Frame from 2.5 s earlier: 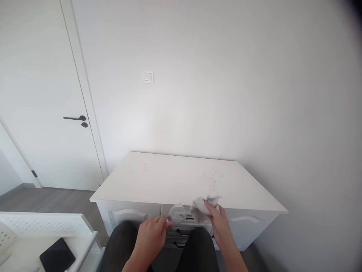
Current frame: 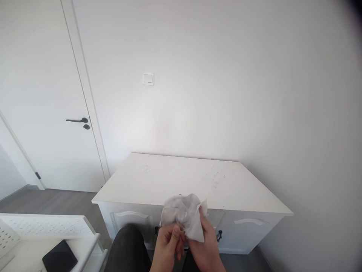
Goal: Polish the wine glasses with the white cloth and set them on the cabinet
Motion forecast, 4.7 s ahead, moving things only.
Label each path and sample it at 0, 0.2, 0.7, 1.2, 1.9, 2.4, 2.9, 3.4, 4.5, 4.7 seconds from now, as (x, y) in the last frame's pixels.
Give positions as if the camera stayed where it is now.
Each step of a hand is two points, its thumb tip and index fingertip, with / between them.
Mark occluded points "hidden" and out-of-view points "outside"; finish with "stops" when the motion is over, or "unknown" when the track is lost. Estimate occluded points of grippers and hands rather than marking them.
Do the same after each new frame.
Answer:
white cloth: (186, 215) (188, 218) (190, 230) (188, 224) (184, 221) (177, 214) (168, 246) (160, 252) (175, 260) (178, 251)
clear wine glass: (183, 220) (188, 228) (189, 240) (184, 228) (180, 230) (173, 231) (167, 231) (158, 241) (166, 242) (163, 240)
left hand: (180, 226)/(182, 246) (177, 230)/(181, 254) (181, 236)/(179, 252) (174, 226)/(175, 251) (174, 231)/(172, 253) (177, 219)/(175, 224) (173, 231)/(175, 218) (163, 232)/(167, 226) (177, 237)/(178, 237) (173, 232)/(174, 233)
right hand: (200, 208)/(184, 209) (198, 205)/(180, 210) (202, 250)/(184, 222) (186, 221)/(177, 214) (183, 219)/(177, 217) (170, 211)/(177, 205) (159, 257)/(157, 245) (152, 266)/(146, 243) outside/(162, 269) unknown

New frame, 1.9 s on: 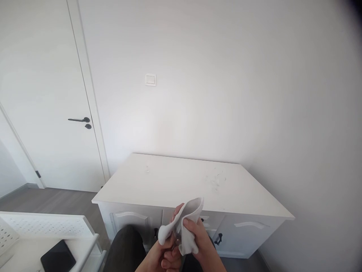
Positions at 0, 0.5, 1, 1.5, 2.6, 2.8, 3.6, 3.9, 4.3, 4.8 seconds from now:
white cloth: (186, 224) (178, 216) (168, 249) (160, 255) (176, 263) (179, 254) (189, 226) (177, 246) (185, 238) (177, 229)
clear wine glass: (180, 233) (174, 233) (168, 233) (158, 243) (167, 243) (164, 241) (155, 234) (160, 234) (163, 225) (159, 219)
left hand: (174, 234)/(172, 256) (177, 221)/(176, 226) (174, 233)/(176, 220) (164, 234)/(168, 228) (178, 239)/(179, 239) (174, 234)/(175, 235) (153, 222)/(154, 219) (160, 229)/(161, 222) (160, 210)/(162, 211) (157, 206)/(158, 206)
right hand: (184, 221)/(178, 219) (171, 213)/(177, 206) (159, 260)/(157, 247) (152, 269)/(147, 245) outside/(162, 271) unknown

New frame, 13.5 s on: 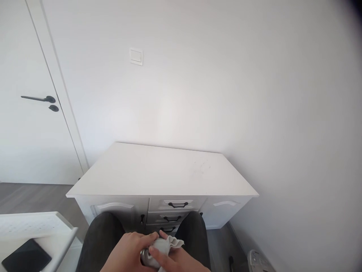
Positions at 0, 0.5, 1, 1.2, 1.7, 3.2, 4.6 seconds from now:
white cloth: (166, 248) (169, 242) (164, 238) (166, 234) (174, 237) (174, 220) (174, 232)
clear wine glass: (149, 256) (159, 244) (156, 235) (157, 229) (165, 233) (168, 218) (168, 210)
right hand: outside/(151, 246) (174, 243)/(171, 220) (169, 234)/(162, 218) (160, 246)/(158, 229) (171, 245)/(164, 231) (179, 211)/(174, 209) (186, 208)/(179, 217)

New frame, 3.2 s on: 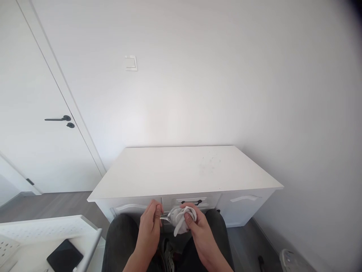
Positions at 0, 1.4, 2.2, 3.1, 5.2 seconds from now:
white cloth: (183, 219) (183, 232) (175, 213) (188, 211) hidden
clear wine glass: (173, 217) (175, 209) (174, 208) (182, 217) hidden
left hand: (161, 208)/(163, 218) (173, 226)/(163, 237) (172, 224)/(172, 243) (180, 228)/(176, 238) (172, 217)/(173, 234)
right hand: (186, 209)/(182, 207) (194, 206)/(188, 216) (191, 209)/(185, 206) (197, 202)/(192, 204) unknown

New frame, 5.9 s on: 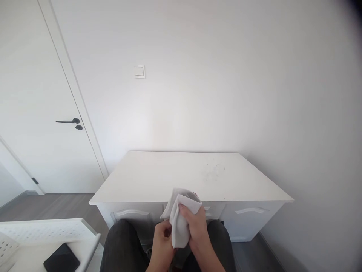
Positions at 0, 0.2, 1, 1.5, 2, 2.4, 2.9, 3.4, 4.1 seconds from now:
white cloth: hidden (187, 215) (181, 207) (181, 224) (178, 226) (169, 248) (165, 247) (194, 213) (165, 236)
clear wine glass: (189, 200) hidden hidden hidden (184, 205) (169, 223) (162, 230) (162, 224) (153, 223)
left hand: (184, 230)/(181, 235) (186, 229)/(182, 242) (181, 224)/(176, 235) (180, 231)/(178, 238) (170, 216)/(168, 200) (180, 222)/(180, 215) (174, 223)/(174, 221) (164, 213)/(164, 211) (155, 214)/(157, 214)

